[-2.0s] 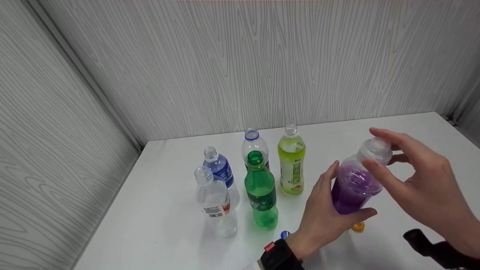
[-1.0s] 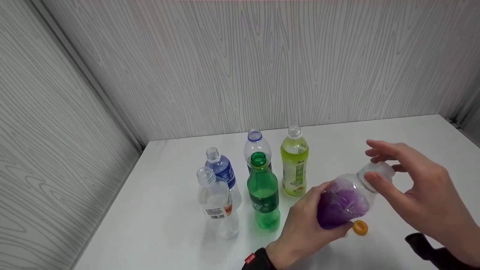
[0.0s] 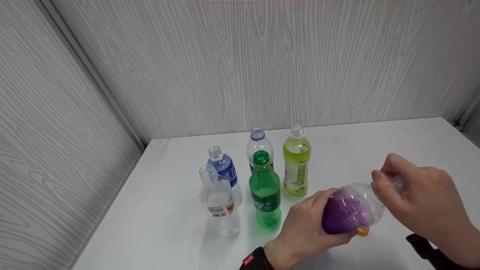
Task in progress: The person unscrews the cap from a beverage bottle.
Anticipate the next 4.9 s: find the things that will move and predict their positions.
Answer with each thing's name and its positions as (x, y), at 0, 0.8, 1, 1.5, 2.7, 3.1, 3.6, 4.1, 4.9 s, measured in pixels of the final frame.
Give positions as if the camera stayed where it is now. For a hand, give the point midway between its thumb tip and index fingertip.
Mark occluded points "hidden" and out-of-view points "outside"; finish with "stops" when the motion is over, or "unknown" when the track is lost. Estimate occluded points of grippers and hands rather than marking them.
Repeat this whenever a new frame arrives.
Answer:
clear bottle with purple label: (343, 213) (344, 216) (344, 218) (344, 220) (348, 225) (346, 216) (344, 214) (345, 220) (345, 213)
wide translucent white bottle cap: (393, 185) (397, 188) (398, 189) (402, 194) (403, 201) (393, 188) (390, 187) (393, 192) (392, 184)
left hand: (345, 206) (348, 213) (349, 214) (350, 217) (355, 226) (346, 211) (344, 209) (351, 219) (343, 208)
right hand: (380, 177) (383, 180) (383, 180) (383, 184) (380, 190) (371, 173) (370, 180) (368, 184) (368, 178)

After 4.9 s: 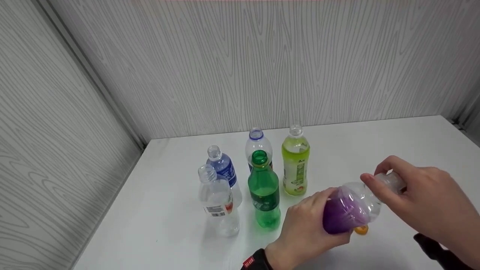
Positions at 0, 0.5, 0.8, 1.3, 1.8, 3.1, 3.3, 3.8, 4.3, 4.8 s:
clear bottle with purple label: (343, 212) (345, 220) (342, 214) (342, 209) (345, 220) (342, 212) (341, 215) (339, 211) (330, 201) (329, 200)
wide translucent white bottle cap: (391, 183) (392, 184) (385, 176) (389, 179) (394, 189) (393, 185) (394, 183) (413, 167) (403, 169) (385, 190)
left hand: (342, 207) (352, 219) (349, 212) (340, 203) (350, 217) (343, 207) (347, 211) (345, 207) (336, 194) (333, 191)
right hand: (367, 177) (370, 179) (372, 166) (367, 171) (369, 182) (369, 177) (369, 177) (387, 158) (383, 159) (371, 185)

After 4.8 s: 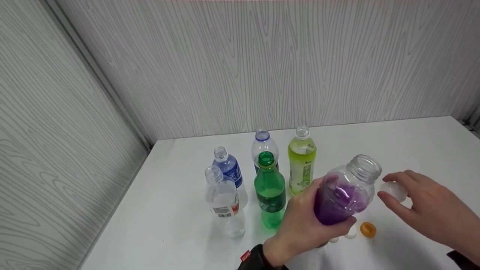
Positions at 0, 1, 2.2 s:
wide translucent white bottle cap: (393, 192) (391, 222) (391, 227)
right hand: (379, 187) (378, 220) (376, 220)

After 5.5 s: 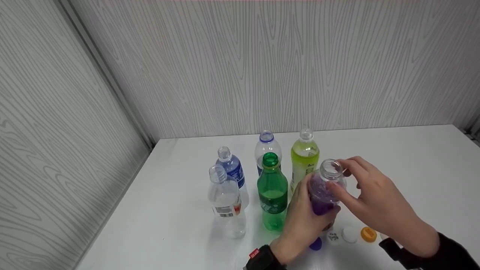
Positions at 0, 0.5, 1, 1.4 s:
left hand: (322, 185) (323, 185) (320, 178) (321, 168)
right hand: (327, 172) (327, 172) (330, 169) (343, 161)

